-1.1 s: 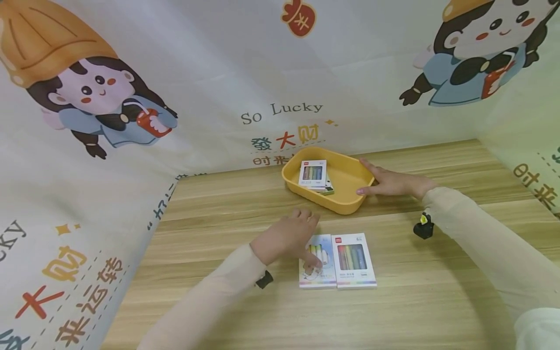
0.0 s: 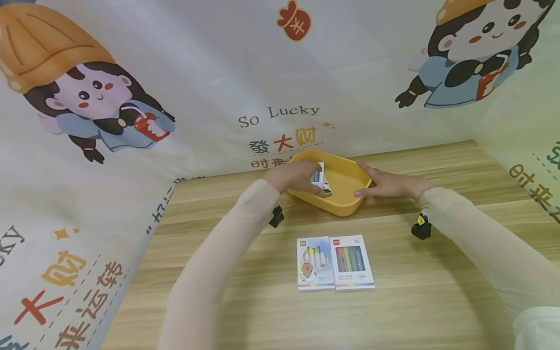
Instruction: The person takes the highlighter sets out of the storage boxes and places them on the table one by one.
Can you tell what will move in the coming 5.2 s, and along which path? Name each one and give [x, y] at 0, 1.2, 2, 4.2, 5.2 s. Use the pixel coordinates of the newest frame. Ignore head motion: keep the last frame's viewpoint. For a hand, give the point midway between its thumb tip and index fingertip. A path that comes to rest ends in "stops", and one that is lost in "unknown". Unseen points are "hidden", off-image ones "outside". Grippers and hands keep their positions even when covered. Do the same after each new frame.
left hand: [313, 181] [307, 168] [310, 180] unknown

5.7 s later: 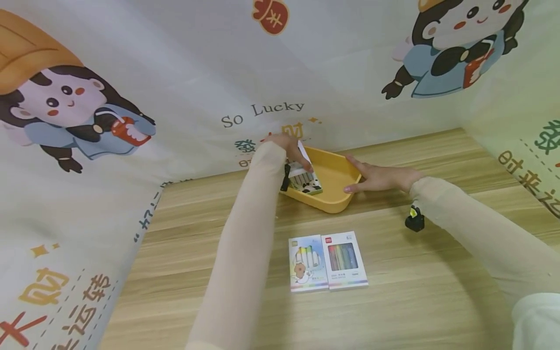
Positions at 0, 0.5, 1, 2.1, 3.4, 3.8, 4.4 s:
white highlighter box with red logo: [295, 158] [286, 160] [273, 162] [254, 172] [244, 190] [243, 195] [244, 204]
left hand: [296, 161] [285, 163] [274, 165] [258, 169] [250, 186] [249, 190] [251, 200]

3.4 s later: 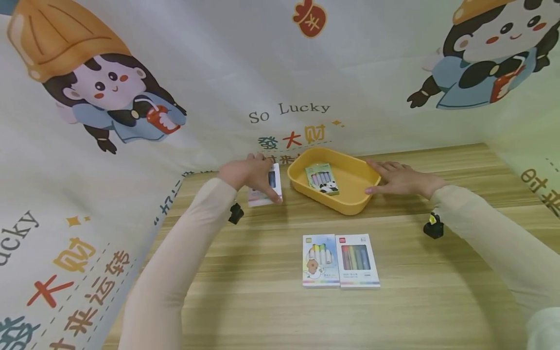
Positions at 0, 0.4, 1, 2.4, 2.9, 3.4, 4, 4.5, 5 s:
white highlighter box with red logo: [265, 185] [264, 189] [265, 198] [268, 226] [270, 233] [274, 240] [277, 246] [280, 250] [281, 254]
left hand: [271, 181] [270, 185] [271, 195] [274, 221] [277, 228] [281, 233] [283, 239] [285, 245] [287, 249]

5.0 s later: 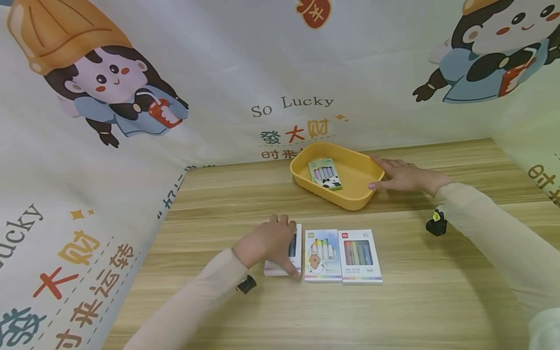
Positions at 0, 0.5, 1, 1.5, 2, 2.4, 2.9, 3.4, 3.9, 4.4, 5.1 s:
white highlighter box with red logo: [283, 249] [285, 252] [287, 253] [287, 254] [287, 254] [286, 254] [286, 254] [296, 248] stops
left hand: [289, 244] [291, 247] [292, 248] [292, 249] [292, 249] [293, 250] [293, 249] [291, 230] [297, 204] [305, 182] [317, 168]

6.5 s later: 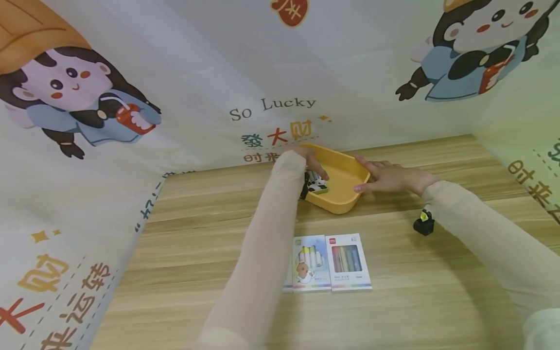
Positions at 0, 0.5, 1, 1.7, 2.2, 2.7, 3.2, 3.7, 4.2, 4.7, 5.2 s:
green panda highlighter box: [314, 179] [314, 179] [318, 182] [321, 181] [321, 180] [320, 173] [316, 168] [308, 167] [303, 167] [296, 169] [287, 177]
left hand: [311, 169] [311, 172] [311, 179] [310, 186] [310, 183] [310, 175] [307, 171] [300, 167] [297, 170] [293, 174] [289, 173]

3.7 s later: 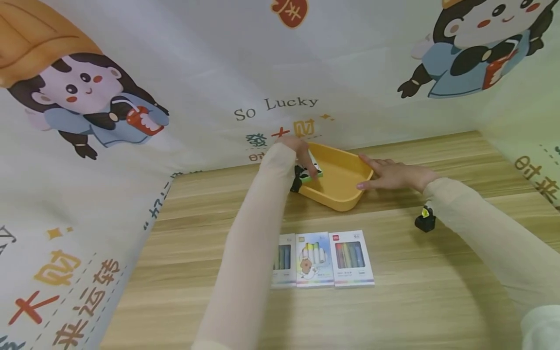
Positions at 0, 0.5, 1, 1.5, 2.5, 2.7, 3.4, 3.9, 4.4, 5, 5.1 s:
green panda highlighter box: [310, 164] [305, 164] [299, 166] [291, 173] [283, 185] [281, 189] [274, 204] [266, 213] [261, 221] [255, 231] [254, 233]
left hand: [304, 165] [300, 168] [296, 172] [293, 171] [287, 184] [285, 187] [278, 200] [272, 209] [266, 217] [262, 226] [261, 229]

